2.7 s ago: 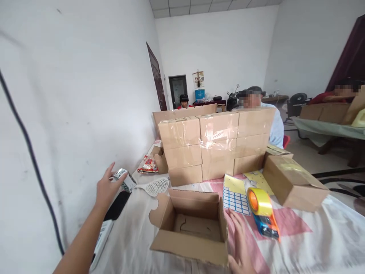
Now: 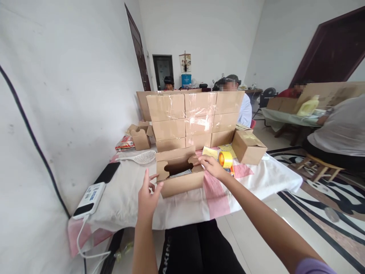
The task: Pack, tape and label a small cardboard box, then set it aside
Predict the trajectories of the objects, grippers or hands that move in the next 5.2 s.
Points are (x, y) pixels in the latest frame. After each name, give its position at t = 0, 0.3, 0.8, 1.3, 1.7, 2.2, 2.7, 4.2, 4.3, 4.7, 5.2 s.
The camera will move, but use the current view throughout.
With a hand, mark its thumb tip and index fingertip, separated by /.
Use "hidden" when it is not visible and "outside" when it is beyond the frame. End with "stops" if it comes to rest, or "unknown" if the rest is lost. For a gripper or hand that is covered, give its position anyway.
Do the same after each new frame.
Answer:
orange tape dispenser with yellow roll: (226, 162) (226, 162) (226, 162) (227, 168) (224, 168) (221, 165) (225, 174) (235, 169) stops
strip of clear tape: hidden hidden hidden hidden hidden hidden hidden (208, 178) (207, 181) (206, 185) (191, 160)
left hand: (161, 182)/(146, 168) (161, 170)/(149, 161) (186, 176)/(182, 164) (187, 172)/(184, 159) (187, 175)/(178, 163) (215, 176)/(212, 168) (227, 184)/(224, 191) (198, 187)/(186, 174) (200, 188)/(189, 174) (196, 186)/(187, 176) (183, 164)/(181, 153)
right hand: (199, 157)/(194, 162) (199, 151)/(194, 146) (236, 154)/(243, 150) (226, 162)/(225, 161) (225, 162)/(223, 161) (225, 158)/(220, 157) (234, 165)/(227, 173) (238, 162)/(239, 161) (221, 171)/(221, 170) (225, 178)/(223, 182) (212, 169)/(211, 172)

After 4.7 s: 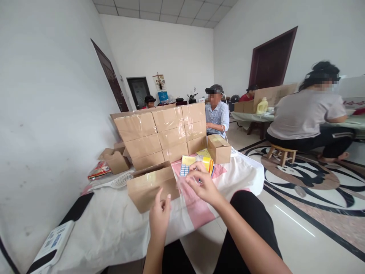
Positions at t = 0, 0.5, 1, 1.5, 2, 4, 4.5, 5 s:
small cardboard box: (153, 188) (156, 188) (156, 188) (156, 189) (156, 188) (240, 163) (158, 174) (148, 174)
strip of clear tape: (176, 191) (161, 172) (156, 173) (156, 176) (158, 176) hidden hidden hidden
left hand: (169, 196)/(162, 189) (157, 178)/(155, 167) (162, 187)/(153, 170) (162, 188)/(161, 177) (161, 189)/(162, 179) (166, 215)/(166, 208) (144, 187)/(136, 183) (144, 190)/(131, 191)
right hand: (185, 181)/(186, 184) (179, 175)/(179, 178) (164, 162)/(164, 166) (162, 174)/(164, 172) (162, 174)/(165, 168) (241, 170)/(256, 163) (178, 190)/(183, 162) unknown

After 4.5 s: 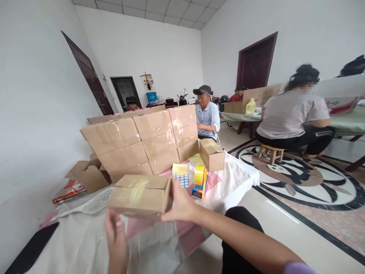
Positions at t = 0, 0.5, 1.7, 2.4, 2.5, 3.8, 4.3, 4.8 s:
small cardboard box: (141, 196) (130, 193) stops
sheet of blue-bordered labels: (181, 175) hidden (173, 180) (175, 170) (175, 170) (175, 170) (175, 175) (173, 173)
small blue-bordered sticker: hidden hidden hidden hidden (152, 196) (139, 196) (143, 195) (151, 195)
left hand: (122, 218)/(111, 210) (124, 216)/(108, 218) (97, 209)/(85, 208) (145, 202)/(137, 199) (148, 194)/(144, 191) (140, 191)/(135, 192) (144, 191)/(139, 191) (149, 194)/(146, 197)

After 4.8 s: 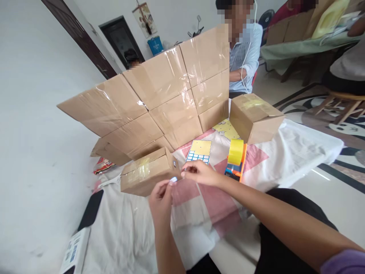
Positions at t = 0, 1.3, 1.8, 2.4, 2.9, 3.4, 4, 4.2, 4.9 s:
small cardboard box: (149, 173) (149, 173) (149, 173) (149, 173) (139, 184) (192, 186) (307, 153) (284, 148) (273, 148)
sheet of blue-bordered labels: (198, 153) (197, 154) (198, 160) stops
small blue-bordered sticker: (173, 180) hidden hidden hidden (204, 153) stops
left hand: (170, 182)/(168, 183) (172, 181)/(172, 181) (170, 182)/(170, 182) (157, 186)/(158, 186) (125, 207)/(122, 202) unknown
right hand: (183, 174)/(184, 175) (189, 171)/(188, 172) (190, 158)/(188, 161) (203, 152)/(201, 146) (162, 192)/(160, 155) (231, 223)/(238, 154) (316, 174)/outside (286, 163)/(336, 150) (266, 161)/(317, 152)

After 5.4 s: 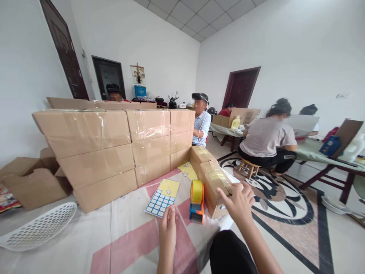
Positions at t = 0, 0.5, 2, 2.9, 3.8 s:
small cardboard box: (218, 187) hidden (206, 168) (201, 160) (202, 157)
small taped cardboard box: (200, 158) hidden (199, 148) (196, 142) (197, 140)

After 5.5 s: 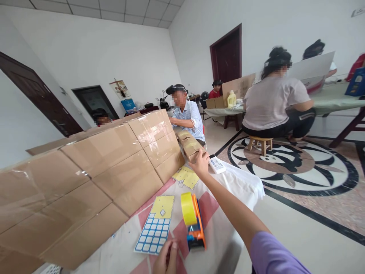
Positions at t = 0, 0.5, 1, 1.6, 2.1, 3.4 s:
left hand: (176, 243)/(177, 242) (177, 246)/(175, 261) (177, 246)/(173, 263) (178, 248)/(176, 265) unknown
right hand: (190, 163)/(200, 150) (193, 164)/(201, 150) (196, 161)/(202, 147) (212, 168)/(212, 161) (212, 167)/(213, 161) (207, 178)/(205, 175)

